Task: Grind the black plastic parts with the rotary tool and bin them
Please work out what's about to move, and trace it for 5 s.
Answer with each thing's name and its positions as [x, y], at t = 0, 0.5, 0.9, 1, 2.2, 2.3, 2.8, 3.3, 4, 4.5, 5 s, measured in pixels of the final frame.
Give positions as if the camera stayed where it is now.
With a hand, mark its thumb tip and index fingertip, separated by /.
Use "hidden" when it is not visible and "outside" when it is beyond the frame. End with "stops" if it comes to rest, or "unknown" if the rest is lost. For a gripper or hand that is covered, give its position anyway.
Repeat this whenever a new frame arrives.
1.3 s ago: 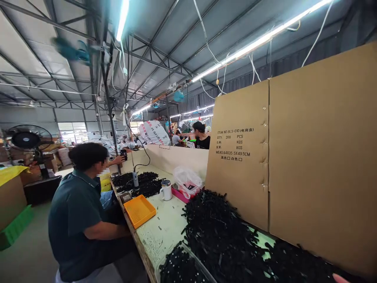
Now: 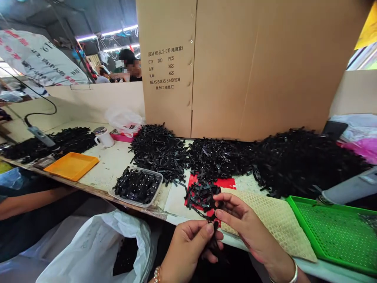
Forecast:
black plastic linkage part: [213, 230] [216, 225] [216, 222] [215, 221] [217, 224] [215, 223] [211, 222] [218, 225] [238, 220] [256, 212] [288, 218]
grey corded rotary tool: [352, 188] [352, 188] [352, 188] [352, 188] [352, 188] [352, 188] [352, 188] [352, 188] [352, 188] [352, 188] outside
left hand: [215, 224]/[221, 237] [219, 219]/[225, 231] [219, 217]/[222, 226] [219, 218]/[220, 226] [220, 221]/[222, 225] [219, 220]/[218, 222] [210, 214]/[198, 202] [219, 216]/[217, 221] [246, 222]/[238, 217] [266, 209]/[258, 212] [307, 219]/[288, 218]
right hand: [215, 211]/[213, 200] [217, 206]/[214, 201] [219, 205]/[214, 202] [221, 207]/[213, 200] [220, 213]/[215, 201] [220, 213]/[217, 203] [218, 226]/[216, 220] [223, 234]/[220, 221] [240, 235]/[236, 211] [327, 206]/outside [339, 182]/[334, 177]

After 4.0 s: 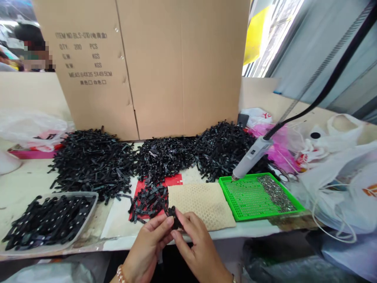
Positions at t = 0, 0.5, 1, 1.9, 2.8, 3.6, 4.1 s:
black plastic linkage part: [173, 219] [191, 203] [216, 198] [218, 200] stops
left hand: [176, 220]/[174, 216] [196, 199]/[193, 202] [226, 195]/[217, 198] [227, 197]/[219, 199] stops
right hand: [176, 233]/[173, 210] [232, 182]/[265, 166] [240, 160]/[239, 156] [238, 165]/[237, 164] [236, 167]/[235, 166] [236, 162]/[232, 160] [234, 164]/[231, 162]

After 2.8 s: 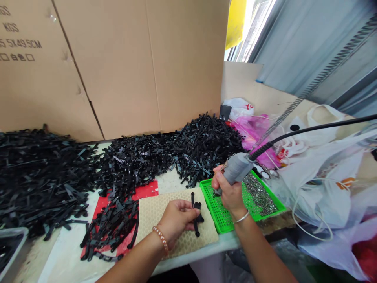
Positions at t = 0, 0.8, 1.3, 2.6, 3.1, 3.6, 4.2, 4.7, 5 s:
grey corded rotary tool: [233, 172] [232, 180] [230, 179] [231, 180] [231, 180] [232, 180] [231, 182] [215, 176] [263, 181]
right hand: [217, 172]/[216, 171] [216, 173]/[211, 168] [214, 175]/[210, 170] [214, 175]/[211, 170] [214, 175]/[211, 170] [215, 176]/[211, 170] [213, 177]/[210, 171] [199, 180]/[197, 178] [230, 171]/[227, 165]

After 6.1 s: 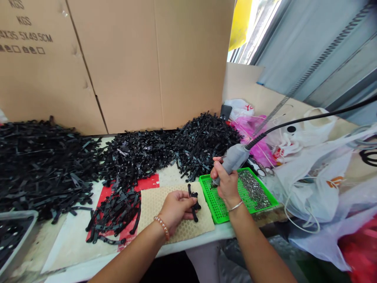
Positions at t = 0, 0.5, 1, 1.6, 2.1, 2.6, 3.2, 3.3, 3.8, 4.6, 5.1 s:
grey corded rotary tool: [232, 162] [233, 164] [234, 176] [231, 177] [232, 178] [231, 179] [222, 182] [222, 183] [232, 158] [229, 158] [230, 160]
right hand: [216, 162]/[216, 160] [218, 162]/[218, 159] [215, 177]/[212, 171] [213, 179]/[210, 173] [214, 179]/[211, 173] [211, 181]/[209, 175] [200, 192]/[196, 186] [206, 189]/[201, 181] [216, 157]/[215, 156] [213, 160]/[213, 158] [214, 160]/[214, 158]

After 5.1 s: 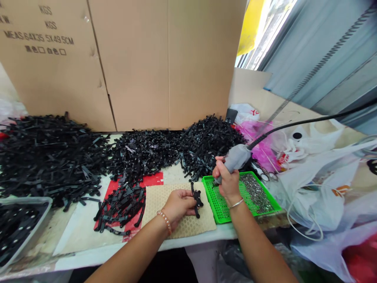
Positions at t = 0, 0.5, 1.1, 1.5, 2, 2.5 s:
grey corded rotary tool: [233, 161] [229, 168] stops
right hand: [218, 160]/[218, 159] [213, 166]/[210, 163] [211, 168]/[209, 164] stops

